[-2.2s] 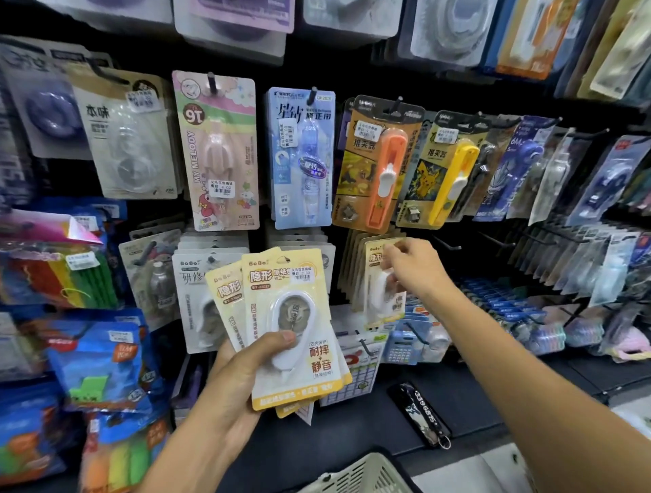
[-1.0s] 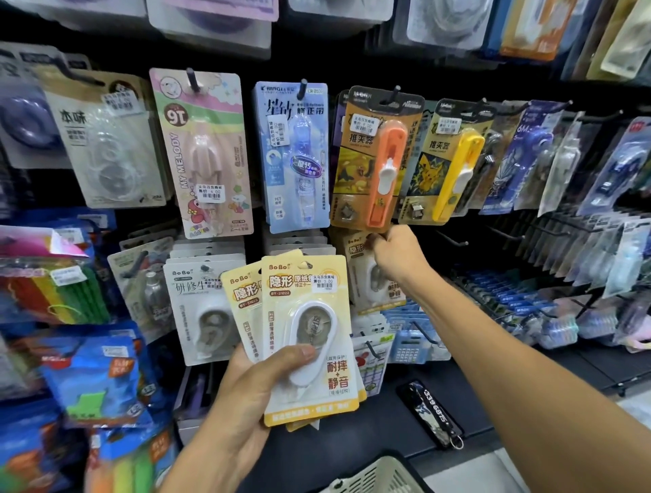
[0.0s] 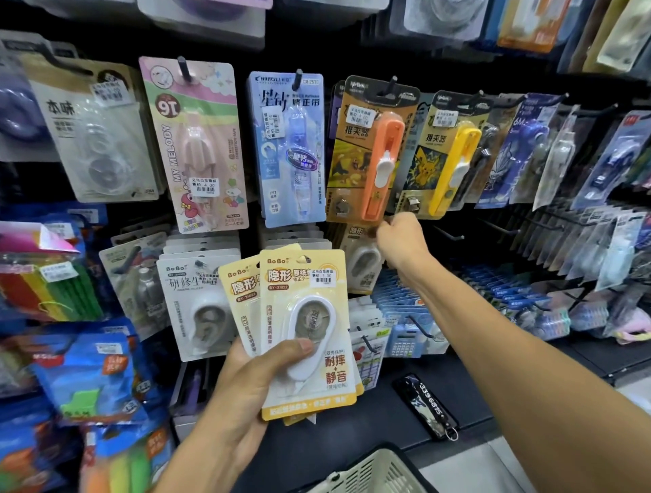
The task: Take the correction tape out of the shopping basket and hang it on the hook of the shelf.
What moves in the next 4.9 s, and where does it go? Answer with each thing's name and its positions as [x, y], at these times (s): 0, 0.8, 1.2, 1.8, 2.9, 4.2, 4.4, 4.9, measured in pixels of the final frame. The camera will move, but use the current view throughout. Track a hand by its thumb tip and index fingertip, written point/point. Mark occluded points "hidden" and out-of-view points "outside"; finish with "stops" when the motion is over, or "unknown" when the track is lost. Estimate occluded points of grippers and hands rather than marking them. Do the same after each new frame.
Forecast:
stack of yellow correction tape packs: [302, 330] [292, 333] [278, 328] [289, 328] [298, 305] [371, 273] [358, 261] [346, 272]
yellow correction tape pack: hidden hidden [380, 289] [369, 267] hidden hidden hidden hidden
left hand: [315, 359]/[307, 314] [311, 357]/[293, 313] [276, 321]/[272, 297] [296, 325]/[279, 294] [295, 287]/[291, 272] [269, 328]/[248, 264] [268, 330]/[247, 266] [278, 405]/[287, 373]
right hand: [383, 225]/[388, 236] [357, 268]/[350, 283] [380, 288]/[384, 275] [374, 292]/[377, 273] [355, 287]/[365, 274] [382, 305]/[376, 275] [357, 298]/[356, 264] [350, 366]/[342, 339]

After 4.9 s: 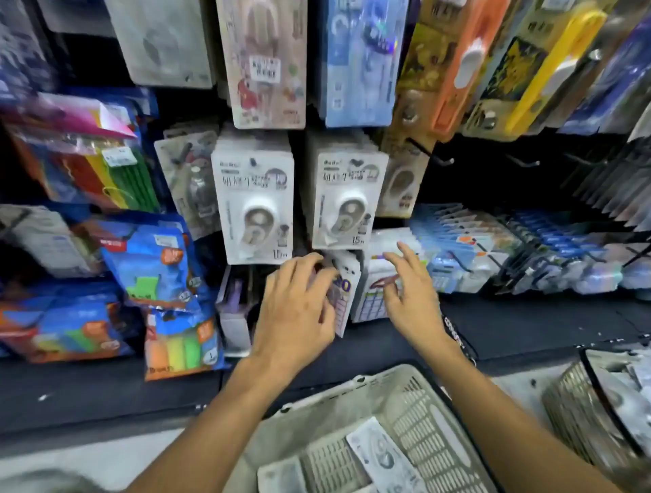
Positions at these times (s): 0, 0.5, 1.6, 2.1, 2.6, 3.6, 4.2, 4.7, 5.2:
bunch of yellow correction tape packs: hidden outside [331, 416] [315, 427] [320, 426] [344, 328] [287, 215] [326, 210] [334, 222]
yellow correction tape pack: hidden hidden hidden hidden hidden [399, 320] [464, 208] [439, 177] hidden
yellow correction tape pack: hidden hidden hidden hidden hidden [374, 405] [352, 275] [391, 273] [455, 205]
left hand: [322, 302]/[331, 276] outside [329, 444]/[315, 424] [316, 458]/[297, 439] [309, 454]/[297, 425] [376, 342]/[367, 312] [333, 233]/[310, 203] [368, 226]/[347, 203] [367, 220]/[342, 192]
right hand: [390, 280]/[383, 256] outside/[359, 491] [347, 420]/[325, 465] outside [347, 486]/[341, 468] [407, 335]/[403, 317] [478, 207]/[489, 191] [388, 292]/[393, 260] [475, 197]/[491, 198]

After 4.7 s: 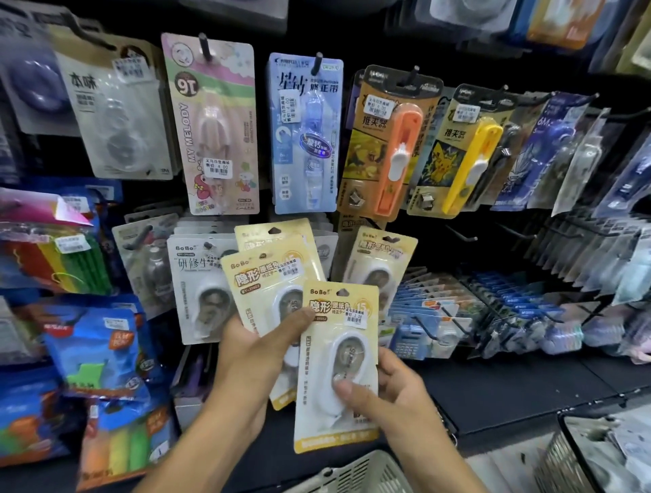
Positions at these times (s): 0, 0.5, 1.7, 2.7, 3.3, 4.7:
bunch of yellow correction tape packs: [277, 300] [283, 312] [310, 285] [415, 296] [378, 266] [378, 266]
yellow correction tape pack: [338, 366] [404, 287] [363, 250] hidden hidden hidden
yellow correction tape pack: hidden hidden [412, 293] [366, 260] hidden hidden
left hand: [312, 319]/[296, 292] [308, 316]/[290, 283] [318, 305]/[310, 281] [303, 335]/[299, 288] [300, 383]/[303, 330] outside
right hand: [334, 388]/[343, 349] [419, 281]/[434, 280] [429, 315]/[440, 295] [435, 309]/[435, 291] [395, 332]/[407, 300] outside

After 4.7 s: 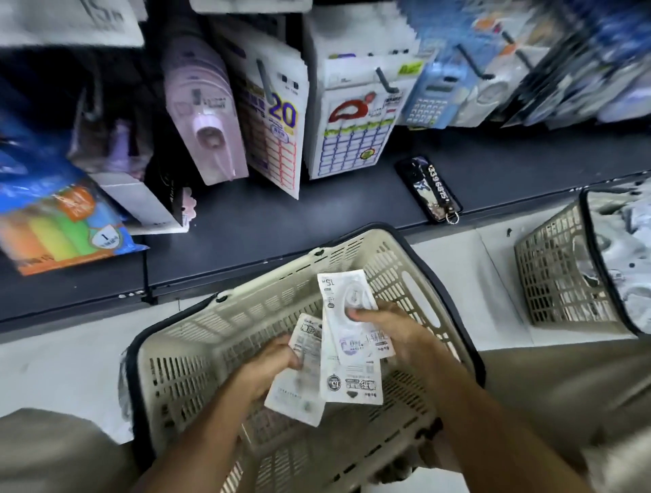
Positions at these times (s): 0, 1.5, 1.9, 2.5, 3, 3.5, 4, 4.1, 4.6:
white BoBo correction tape pack: [354, 313] outside outside stops
yellow correction tape pack: [351, 374] outside outside outside outside outside outside outside outside
yellow correction tape pack: [299, 371] hidden hidden hidden hidden outside hidden hidden outside
right hand: [346, 318]/[349, 318] outside unknown

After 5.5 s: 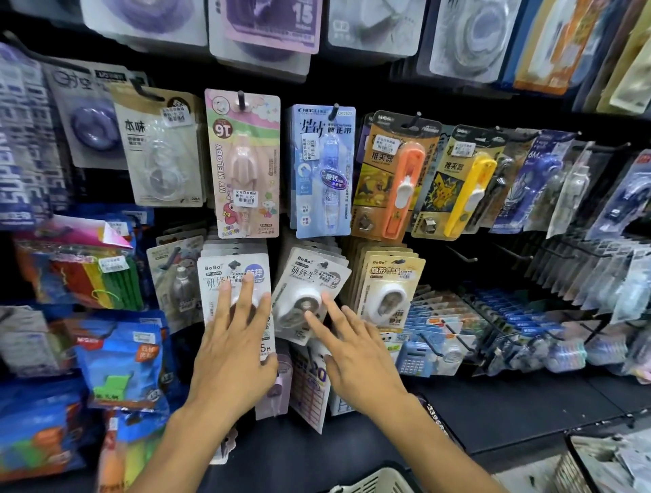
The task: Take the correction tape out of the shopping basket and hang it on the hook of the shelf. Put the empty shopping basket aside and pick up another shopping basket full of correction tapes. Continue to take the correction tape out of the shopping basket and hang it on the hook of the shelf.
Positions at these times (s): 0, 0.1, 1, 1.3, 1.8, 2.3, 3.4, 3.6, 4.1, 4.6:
beige shopping basket with black rim: [376, 483] [376, 483] outside outside outside stops
shopping basket of white correction tapes: [605, 465] [605, 465] [605, 465] [605, 465] [605, 465] [605, 465] outside outside [542, 420] [542, 420]
left hand: [273, 348]/[264, 286] [272, 350]/[264, 289] outside outside outside outside outside outside outside outside
right hand: [327, 357]/[308, 310] [331, 359]/[316, 311] outside outside outside outside outside outside outside outside

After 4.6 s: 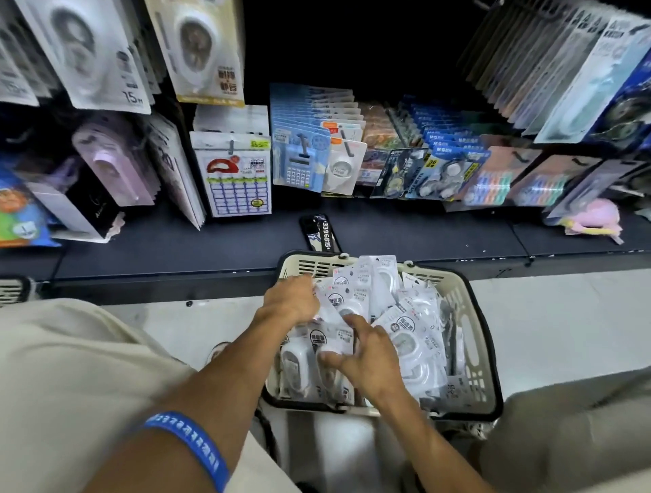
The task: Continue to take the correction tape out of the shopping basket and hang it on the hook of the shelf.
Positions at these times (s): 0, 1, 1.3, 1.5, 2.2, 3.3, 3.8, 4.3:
white correction tape pack: [334, 364] [347, 164] [323, 80] [332, 40] [334, 56] outside hidden hidden
white correction tape pack: [325, 305] [320, 112] [252, 55] [213, 23] [243, 34] [322, 57] [305, 26] [305, 26]
left hand: [307, 294]/[310, 283] [336, 100]/[331, 91] [258, 10]/[259, 13] outside outside outside [296, 109]/[289, 85] [328, 282]/[330, 263]
right hand: [319, 354]/[340, 319] [353, 105]/[345, 109] [322, 61]/[322, 48] [338, 7]/[339, 7] [349, 12]/[355, 39] [314, 22]/outside [334, 199]/[334, 174] [328, 321]/[343, 313]

